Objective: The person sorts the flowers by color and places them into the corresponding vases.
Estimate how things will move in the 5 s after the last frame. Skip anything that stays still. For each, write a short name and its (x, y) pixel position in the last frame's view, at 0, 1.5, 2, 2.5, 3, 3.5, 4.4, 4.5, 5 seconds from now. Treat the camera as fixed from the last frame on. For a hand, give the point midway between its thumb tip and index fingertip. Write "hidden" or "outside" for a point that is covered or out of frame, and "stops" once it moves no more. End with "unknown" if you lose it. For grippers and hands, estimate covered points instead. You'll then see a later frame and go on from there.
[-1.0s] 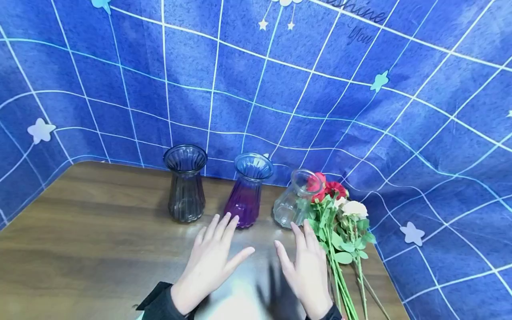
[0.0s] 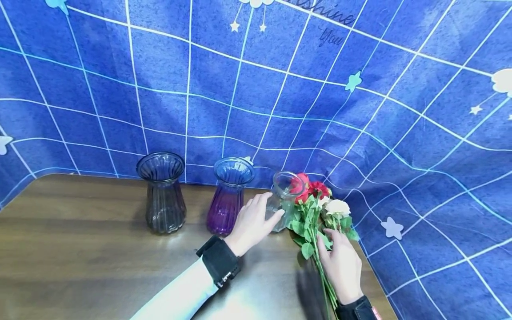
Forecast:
right hand: (316, 233) (312, 245) (312, 248) (309, 243) (308, 242) (309, 243) (310, 246) (311, 246) (315, 244)

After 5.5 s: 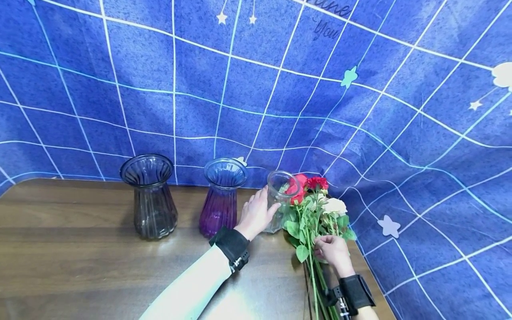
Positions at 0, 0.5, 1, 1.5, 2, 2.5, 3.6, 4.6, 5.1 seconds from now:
red carnation: (317, 216) (322, 212) (339, 193) (376, 139) (381, 92) (358, 90) (322, 134) (309, 152) (304, 160)
right hand: (310, 243) (314, 237) (326, 220) (345, 174) (343, 136) (325, 134) (303, 163) (292, 179) (291, 181)

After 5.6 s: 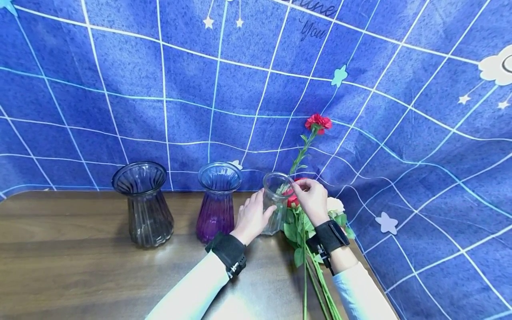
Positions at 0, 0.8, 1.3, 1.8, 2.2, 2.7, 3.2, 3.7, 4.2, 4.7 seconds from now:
red rose: (304, 233) (304, 233) (304, 233) (304, 233) (304, 232) (305, 231) (312, 222) (323, 211) (334, 191) (356, 153)
right hand: (288, 185) (307, 201) (303, 236) (300, 242) (300, 239) (300, 238) (307, 232) (316, 222) (325, 202) (343, 163)

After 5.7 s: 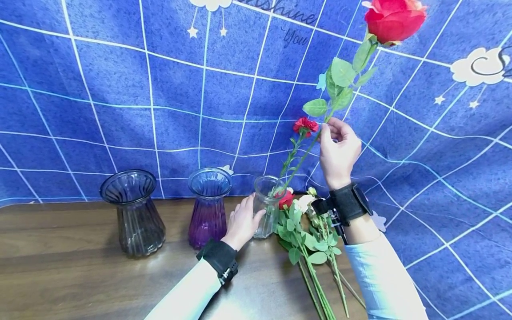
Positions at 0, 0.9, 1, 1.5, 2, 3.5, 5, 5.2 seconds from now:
red rose: (333, 109) (313, 124) (309, 130) (300, 145) (291, 159) (285, 163) (290, 165) (290, 165)
right hand: (320, 122) (300, 141) (298, 144) (288, 158) (283, 171) (276, 175) (309, 232) (308, 247)

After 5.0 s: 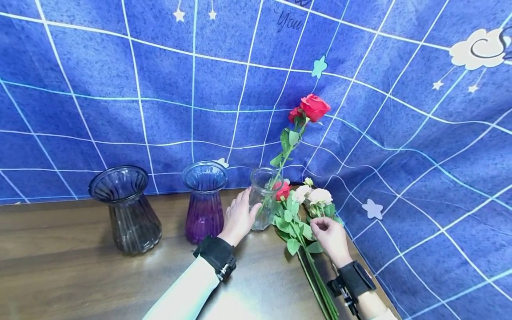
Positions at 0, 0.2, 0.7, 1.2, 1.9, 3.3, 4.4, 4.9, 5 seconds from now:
coral red rose: (298, 236) (298, 236) (298, 236) (302, 238) (327, 224) (332, 115) (307, 113) (305, 117) (306, 118)
right hand: (306, 223) (306, 238) (300, 250) (301, 249) (322, 231) (318, 131) (294, 128) stops

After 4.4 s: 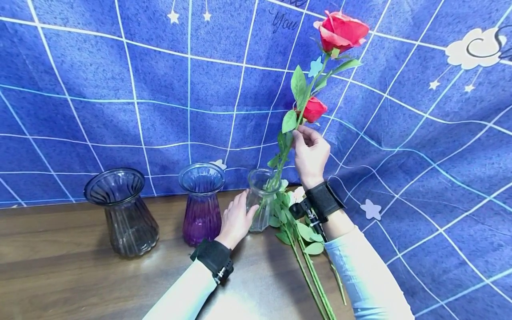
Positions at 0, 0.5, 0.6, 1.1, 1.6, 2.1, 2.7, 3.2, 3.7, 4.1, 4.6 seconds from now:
coral red rose: (302, 114) (301, 118) (301, 118) (300, 122) (297, 131) (288, 147) (284, 154) (286, 158) (280, 172) stops
right hand: (290, 129) (289, 132) (289, 133) (288, 135) (285, 144) (277, 158) (273, 167) (272, 172) (272, 173) (275, 173) (281, 185)

